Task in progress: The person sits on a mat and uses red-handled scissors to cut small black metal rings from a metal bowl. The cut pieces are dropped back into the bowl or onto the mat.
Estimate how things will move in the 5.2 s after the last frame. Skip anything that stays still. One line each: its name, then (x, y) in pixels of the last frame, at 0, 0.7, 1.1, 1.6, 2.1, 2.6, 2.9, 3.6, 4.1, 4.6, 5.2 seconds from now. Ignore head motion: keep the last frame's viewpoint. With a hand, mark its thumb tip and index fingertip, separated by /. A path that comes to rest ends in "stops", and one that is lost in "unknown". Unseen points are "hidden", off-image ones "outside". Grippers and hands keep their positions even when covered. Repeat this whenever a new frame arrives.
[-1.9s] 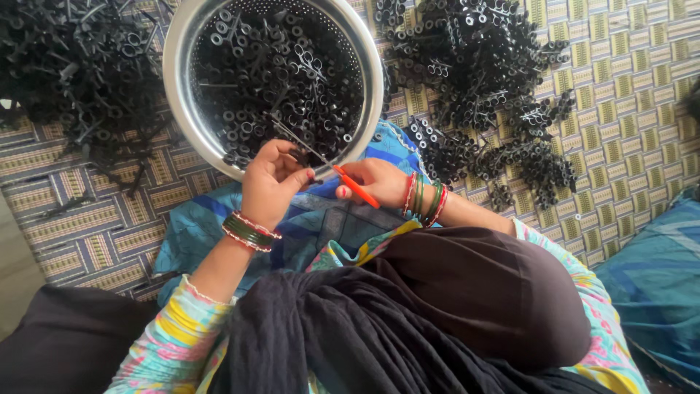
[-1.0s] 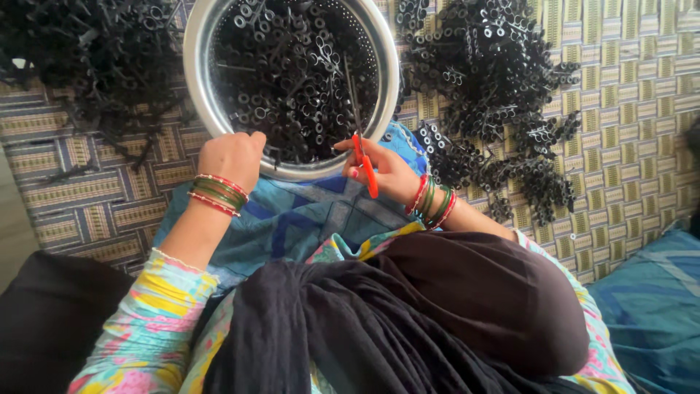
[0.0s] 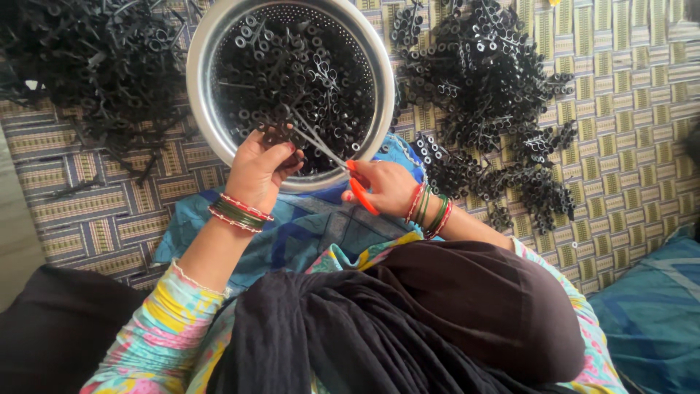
red-handled scissors: (338, 162) (333, 166) (334, 166) (337, 157) (332, 173) (335, 173) (334, 172) (335, 173) (348, 143) (351, 142) (344, 152)
sprig of black rings: (278, 137) (291, 154) (294, 160) (290, 161) (298, 154) (310, 164) (308, 163) (313, 174) (186, 106) hidden hidden
sprig of black rings: hidden hidden hidden hidden hidden hidden hidden hidden hidden (296, 162) (286, 151)
left hand: (288, 146)/(286, 130) (313, 162)/(304, 143) (314, 171)/(310, 156) (300, 161)/(304, 150) (310, 157)/(299, 155) (315, 169)/(309, 157) (315, 170)/(309, 158) (316, 163)/(315, 165) (152, 82)/(177, 93) (302, 168)/(289, 151) (299, 159)/(291, 150)
right hand: (343, 199)/(352, 175) (346, 189)/(346, 170) (346, 188)/(345, 173) (342, 187)/(357, 192) (341, 207)/(343, 185) (342, 201)/(352, 200) (341, 204)/(354, 198) (342, 203)/(341, 187) (350, 175)/(356, 188) (352, 172)/(358, 188) (344, 184)/(352, 192)

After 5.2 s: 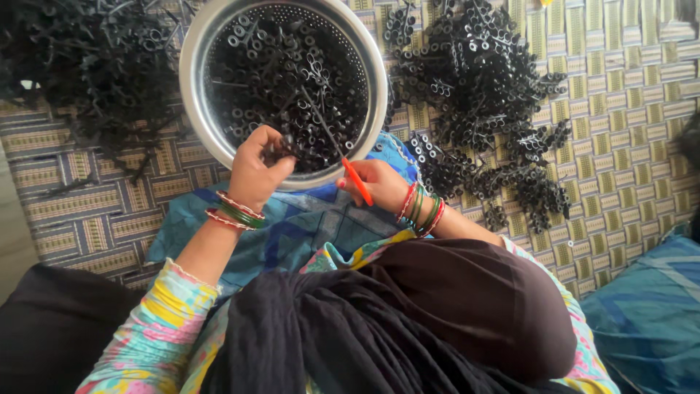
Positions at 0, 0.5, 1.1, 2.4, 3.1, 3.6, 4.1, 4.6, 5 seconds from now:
red-handled scissors: (339, 151) (331, 165) (331, 168) (339, 167) (338, 170) (337, 165) (334, 168) (332, 169) (335, 163)
sprig of black rings: (280, 150) (278, 142) (286, 149) (268, 140) (270, 144) (283, 146) (294, 157) (297, 161) (287, 158)
left hand: (293, 159)/(285, 149) (291, 149)/(280, 137) (304, 158)/(298, 139) (283, 160)/(279, 143) (277, 165)/(278, 148) (301, 164)/(296, 151) (311, 171)/(305, 159) (312, 176)/(312, 160) (302, 174)/(310, 153)
right hand: (339, 183)/(347, 191) (339, 200)/(343, 180) (337, 200)/(347, 183) (344, 199)/(355, 182) (346, 204)/(360, 190) (341, 199)/(353, 189) (336, 201)/(348, 188) (337, 202)/(349, 187) (339, 194)/(357, 195)

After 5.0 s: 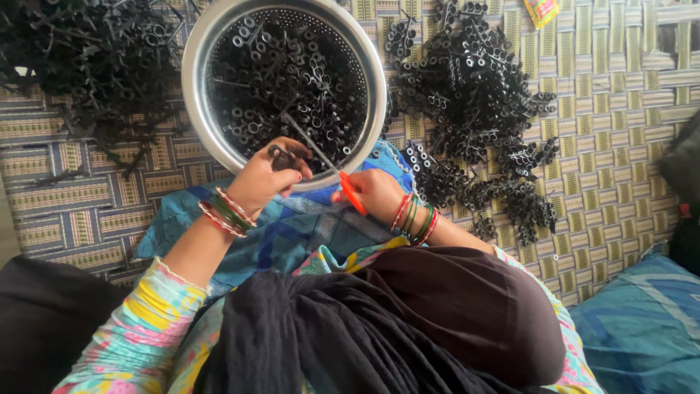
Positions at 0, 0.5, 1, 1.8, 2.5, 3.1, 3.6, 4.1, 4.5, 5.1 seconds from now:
red-handled scissors: (330, 167) (333, 171) (328, 175) (329, 170) (344, 155) (321, 156) (326, 153) (336, 147) (341, 144) (338, 162)
sprig of black rings: (283, 160) (280, 135) (290, 153) (304, 172) hidden hidden hidden hidden hidden hidden
sprig of black rings: hidden hidden hidden hidden hidden (261, 136) (265, 136) (310, 162) (279, 127) (296, 138)
left hand: (298, 177)/(307, 156) (285, 149)/(278, 141) (302, 164)/(297, 154) (317, 178)/(310, 173) (258, 129)/(273, 111) (266, 135)/(260, 126) (270, 131)/(263, 119) (312, 175)/(316, 163) (295, 129)/(293, 120) (320, 151)/(311, 137)
right hand: (334, 199)/(351, 200) (337, 203)/(348, 199) (333, 210)/(346, 198) (336, 202)/(337, 203) (346, 182)/(349, 195) (321, 188)/(322, 194) (321, 183)/(327, 192) (328, 182)/(338, 181) (338, 179)/(350, 176) (338, 194)/(354, 182)

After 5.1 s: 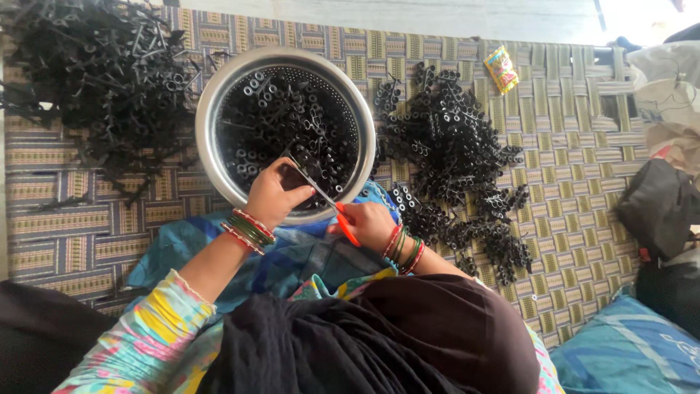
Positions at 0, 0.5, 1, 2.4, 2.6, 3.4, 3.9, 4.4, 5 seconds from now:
sprig of black rings: (292, 176) (297, 185) (288, 188) (291, 178) (306, 188) hidden hidden hidden hidden
sprig of black rings: hidden hidden hidden hidden hidden hidden (258, 172) (269, 163) (284, 182)
left hand: (314, 189)/(306, 176) (316, 198)/(310, 185) (304, 195)/(308, 186) (310, 185)/(307, 179) (313, 195)/(307, 182) (253, 121)/(259, 106) (271, 191)/(251, 177) (285, 169)/(281, 157) (303, 194)/(294, 183)
right hand: (328, 231)/(343, 220) (328, 230)/(344, 221) (328, 227)/(345, 227) (321, 228)/(335, 226) (322, 224)/(331, 224) (329, 229)/(332, 235) (322, 230)/(328, 235) (328, 226)/(340, 215) (322, 235)/(329, 212)

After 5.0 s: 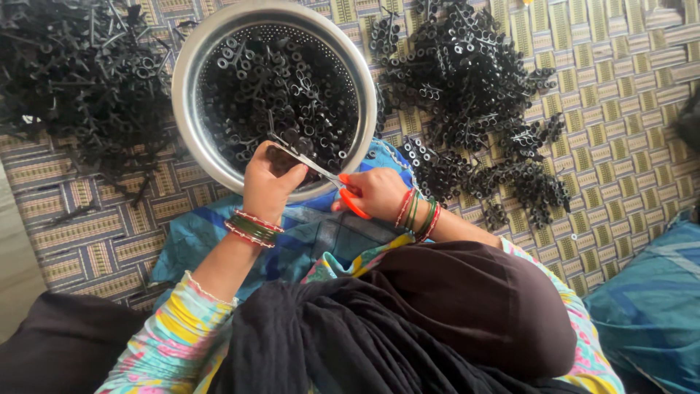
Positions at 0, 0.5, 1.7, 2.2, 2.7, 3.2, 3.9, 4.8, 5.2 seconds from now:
red-handled scissors: (328, 176) (328, 177) (330, 181) (328, 179) (329, 178) (337, 166) (335, 158) (342, 138) (340, 146)
sprig of black rings: (284, 156) (293, 171) (295, 160) (297, 164) (307, 173) hidden hidden hidden hidden
sprig of black rings: hidden hidden hidden hidden hidden hidden (253, 109) (319, 174) (315, 185)
left hand: (307, 166)/(295, 155) (312, 178)/(305, 161) (295, 160)/(287, 157) (302, 167)/(294, 160) (309, 179)/(303, 164) (156, 121)/(170, 115) (271, 107)/(250, 98) (330, 184)/(323, 170) (317, 195)/(319, 173)
right hand: (335, 205)/(340, 179) (335, 204)/(339, 185) (336, 213)/(341, 193) (335, 211)/(344, 197) (334, 209)/(342, 203) (339, 196)/(353, 206) (337, 187)/(343, 196) (327, 179)/(328, 173) (319, 187)/(331, 185)

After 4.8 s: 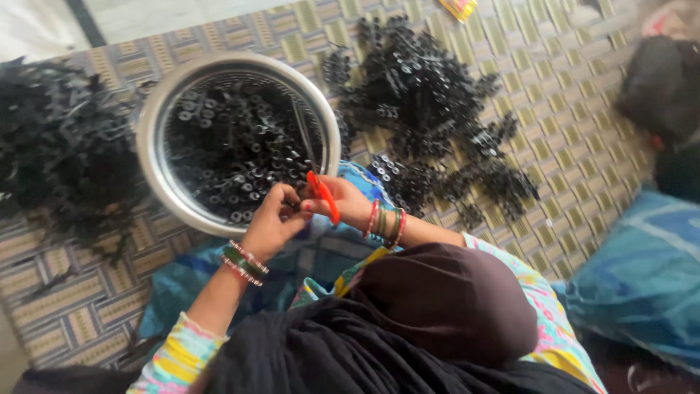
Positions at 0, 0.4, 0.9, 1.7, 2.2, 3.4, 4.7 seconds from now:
red-handled scissors: (312, 166) (311, 174) (291, 192) (289, 204) (290, 202) (303, 206) (324, 174)
sprig of black rings: (295, 204) (293, 215) (233, 185) (244, 195) (266, 203) (264, 191) hidden
left hand: (308, 211)/(299, 199) (298, 224)/(296, 202) (247, 190)/(239, 179) (265, 201)/(253, 185) (281, 211)/(273, 197) (275, 194)/(266, 189) (221, 141)/(213, 129)
right hand: (303, 207)/(304, 201) (297, 216)/(308, 212) (297, 224)/(315, 218) (302, 224)/(309, 214) (302, 230)/(305, 210) (312, 236)/(321, 222) (325, 199)/(317, 210)

